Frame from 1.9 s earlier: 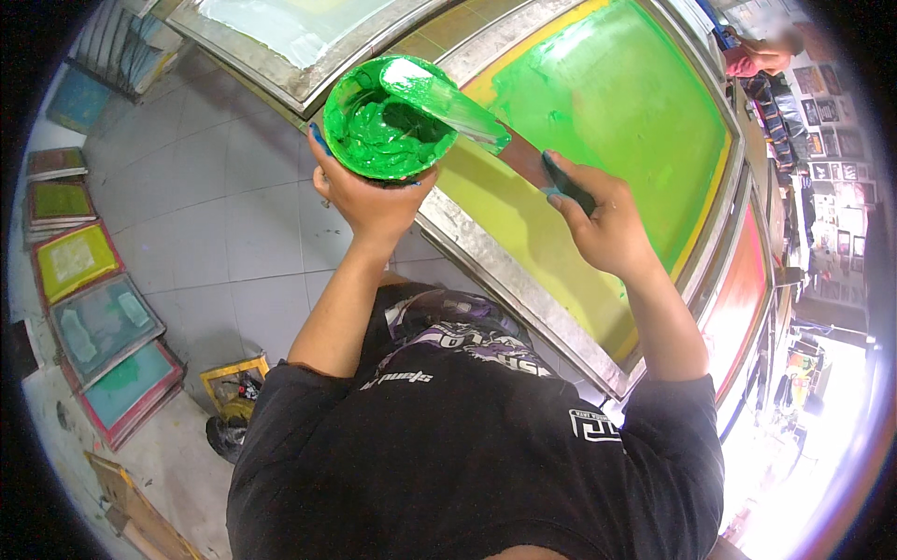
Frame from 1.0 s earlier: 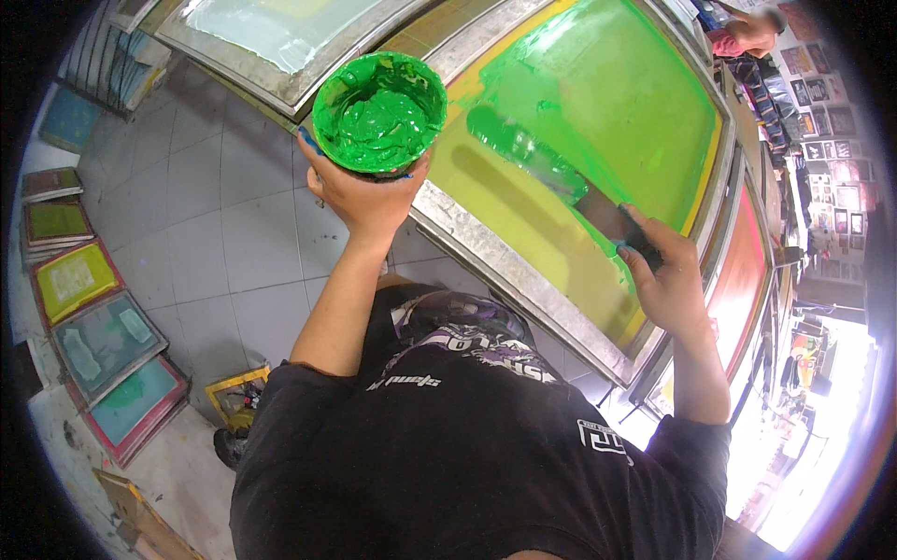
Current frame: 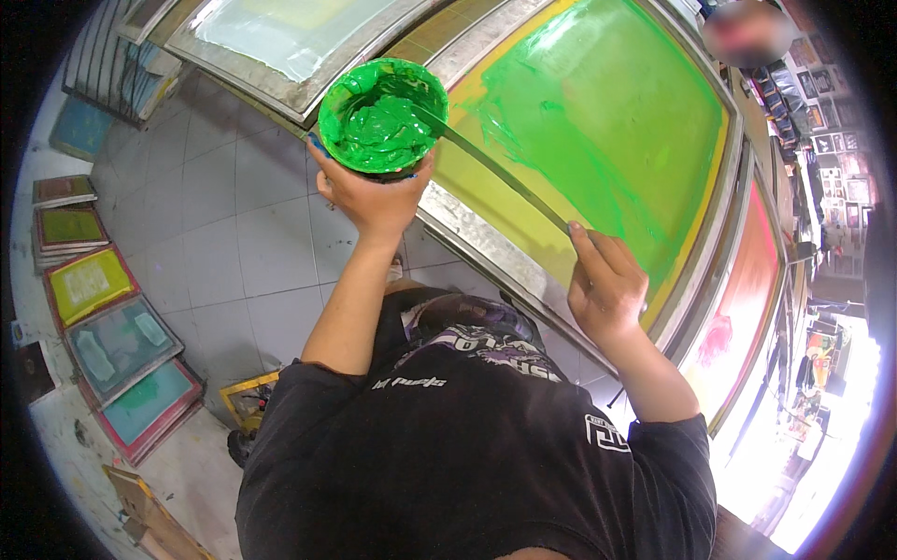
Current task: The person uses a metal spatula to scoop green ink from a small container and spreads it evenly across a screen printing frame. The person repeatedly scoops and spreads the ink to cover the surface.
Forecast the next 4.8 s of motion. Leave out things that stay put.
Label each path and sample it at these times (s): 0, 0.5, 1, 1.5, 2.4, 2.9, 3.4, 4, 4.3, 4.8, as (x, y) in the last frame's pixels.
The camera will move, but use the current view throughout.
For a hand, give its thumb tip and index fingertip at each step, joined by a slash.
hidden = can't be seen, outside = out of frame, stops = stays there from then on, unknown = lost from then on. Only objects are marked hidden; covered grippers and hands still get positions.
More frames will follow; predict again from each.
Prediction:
long metal spatula: (526, 192) (555, 208) (470, 169) (440, 160) (523, 241) (577, 238) (464, 139) (440, 149) (457, 177) (511, 234)
left hand: (429, 152)/(319, 130) (430, 179)/(298, 156) (427, 173)/(301, 143) (421, 169)/(304, 147) (436, 165)/(303, 147) (433, 158)/(305, 145) (436, 159)/(309, 146) (438, 164)/(312, 145) (435, 163)/(310, 146) (431, 160)/(308, 146)
right hand: (586, 267)/(572, 224) (585, 281)/(587, 238) (523, 250)/(525, 191) (490, 233)/(486, 180) (572, 306)/(568, 257) (590, 298)/(582, 254) (506, 186)/(496, 190) (469, 186)/(473, 200) (491, 215)/(497, 232) (536, 269)/(540, 281)

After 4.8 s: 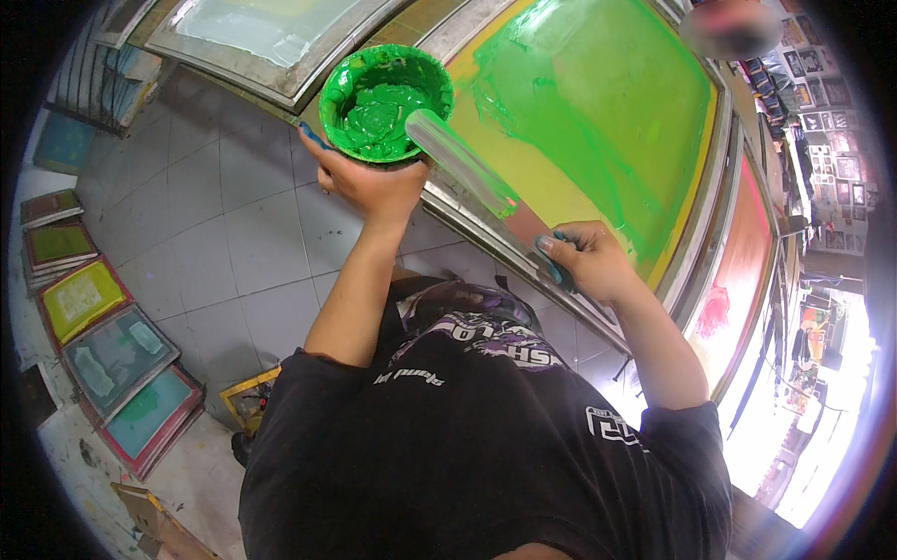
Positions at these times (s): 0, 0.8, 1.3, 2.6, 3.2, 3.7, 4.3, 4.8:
long metal spatula: (510, 210) (589, 193) (579, 188) (459, 148) (517, 191) (579, 228) (460, 153) (515, 212)
left hand: (426, 139)/(300, 131) (437, 141)/(299, 129) (429, 171)/(294, 147) (440, 158)/(314, 132) (432, 154)/(308, 132) stops
right hand: (537, 244)/(541, 256) (610, 257)/(602, 244) (592, 260)/(600, 219) (512, 225)/(487, 177) (568, 274)/(545, 221) (641, 296)/(615, 253) (497, 191)/(486, 163) (538, 239)/(530, 215)

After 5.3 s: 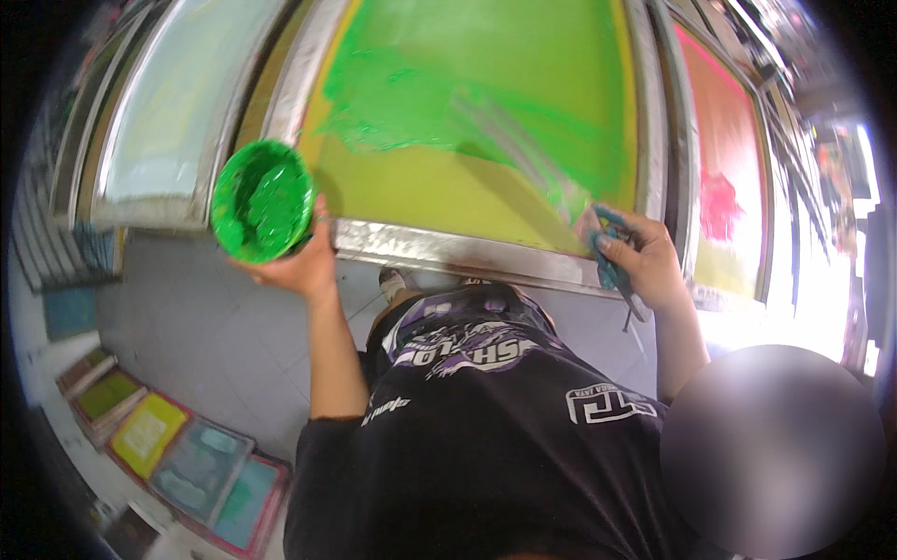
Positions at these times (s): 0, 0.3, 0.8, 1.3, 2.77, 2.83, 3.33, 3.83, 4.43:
green ink container: (264, 202) (257, 207) (254, 208) (253, 210) (263, 210) (258, 216) (280, 210) (273, 226) (270, 232)
long metal spatula: (570, 200) (649, 208) (633, 236) (657, 245) (653, 203) (653, 188) (558, 22) (462, 2) (447, 14)
left hand: (319, 198)/(225, 223) (303, 198)/(224, 215) (304, 201)/(230, 211) (303, 203)/(229, 211) (311, 208)/(235, 212) (312, 209)/(236, 217) (336, 215)/(237, 244) (330, 225)/(250, 238) (329, 235)/(252, 235)
right hand: (599, 244)/(593, 213) (654, 248)/(658, 223) (627, 281)/(644, 252) (658, 287)/(672, 256) (623, 255)/(629, 229) (646, 242)/(653, 212) (585, 61)/(585, 38) (498, 13)/outside (478, 13)/outside

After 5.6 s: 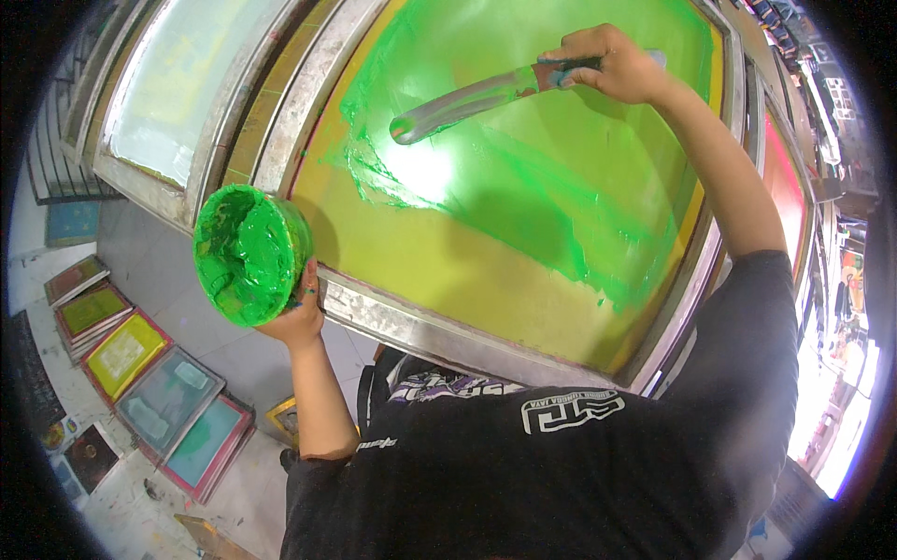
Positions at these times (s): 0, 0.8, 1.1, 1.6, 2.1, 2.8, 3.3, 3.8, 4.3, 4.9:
green ink container: (252, 255) (254, 261) (254, 256) (254, 258) (255, 255) (248, 262) (245, 261) (245, 264) (232, 266) (220, 252)
long metal spatula: (527, 80) (474, 48) (461, 35) (460, 38) (468, 53) (411, 84) (508, 101) (420, 47) (472, 84) (567, 128)
left hand: (308, 261)/(240, 259) (316, 269)/(239, 267) (318, 265)/(242, 263) (316, 267)/(241, 266) (318, 265)/(244, 261) (306, 269)/(235, 266) (302, 271)/(225, 270) (298, 268)/(230, 267) (284, 274)/(225, 269) (263, 255)/(219, 249)
right hand: (572, 80)/(542, 56) (525, 41)/(502, 23) (510, 27)/(488, 12) (512, 28)/(487, 14) (519, 44)/(491, 29) (451, 47)/(421, 44) (527, 59)/(500, 60) (491, 5)/outside (507, 49)/(480, 45) (609, 102)/(584, 96)

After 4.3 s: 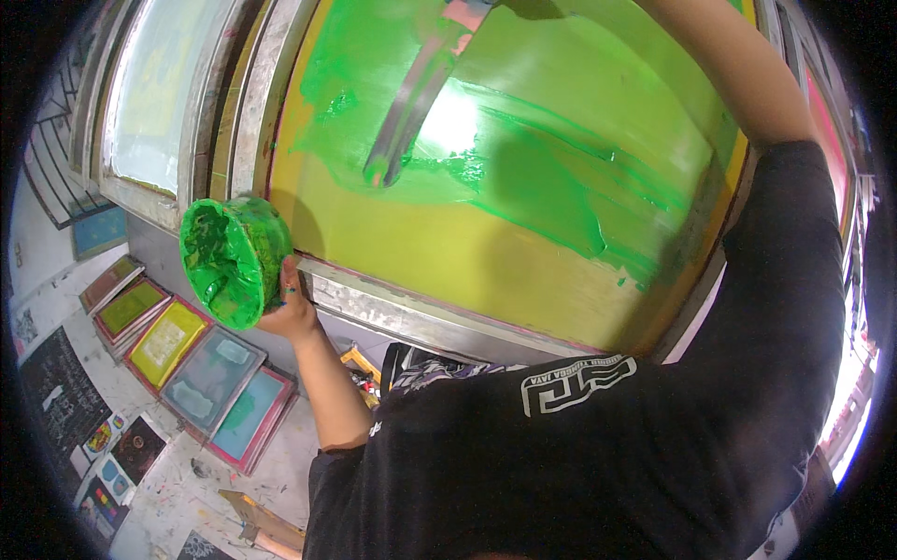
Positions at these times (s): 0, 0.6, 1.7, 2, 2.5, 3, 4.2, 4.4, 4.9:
green ink container: (234, 262) (219, 252) (251, 222) (260, 217) stops
long metal spatula: (451, 36) (573, 75) (341, 162) (317, 202) (290, 239) (330, 252) (491, 289) (382, 242) (331, 235)
left hand: (285, 262)/(229, 265) (261, 247)/(220, 247) (317, 226)/(211, 251) stops
right hand: outside (622, 43)/(590, 36) (449, 219)/(427, 173) (397, 262)/(375, 236) (390, 278)/(336, 272) (434, 314)/(378, 291) (559, 365)/(529, 332) (433, 307)/(425, 242) (379, 284)/(367, 230)

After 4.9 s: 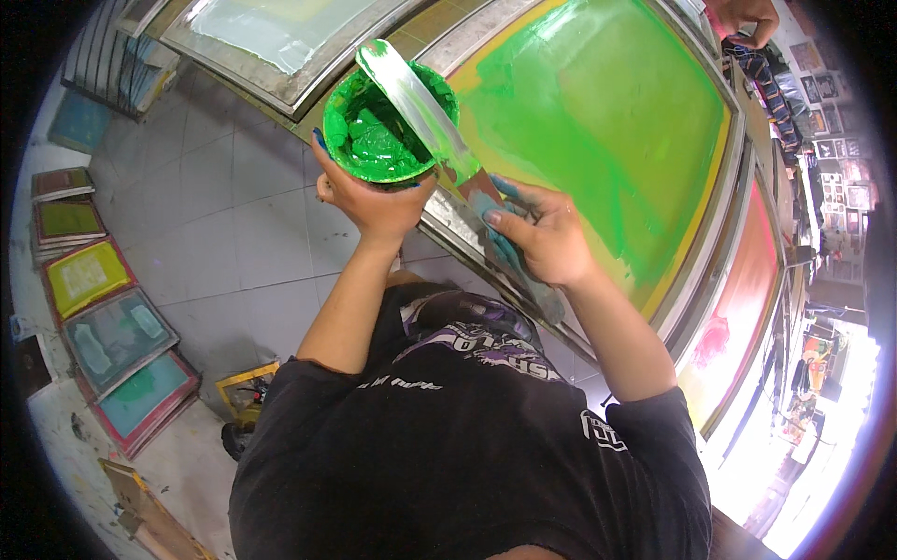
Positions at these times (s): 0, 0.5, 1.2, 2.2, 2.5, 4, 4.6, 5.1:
long metal spatula: (461, 168) (502, 222) (528, 259) (497, 245) (533, 278) (622, 261) (611, 267) (614, 264)
left hand: (434, 166)/(317, 128) (433, 166)/(319, 125) (432, 162)/(318, 125) (436, 157)/(317, 130) (433, 158)/(316, 129) (495, 232)/(356, 143) (588, 252)/(524, 133) (590, 270)/(540, 147)
right hand: (489, 217)/(487, 179) (524, 268)/(522, 234) (553, 309)/(552, 277) (548, 313)/(524, 277) (583, 335)/(561, 300) (619, 323)/(633, 273) (606, 340)/(641, 284) (602, 334)/(638, 281)

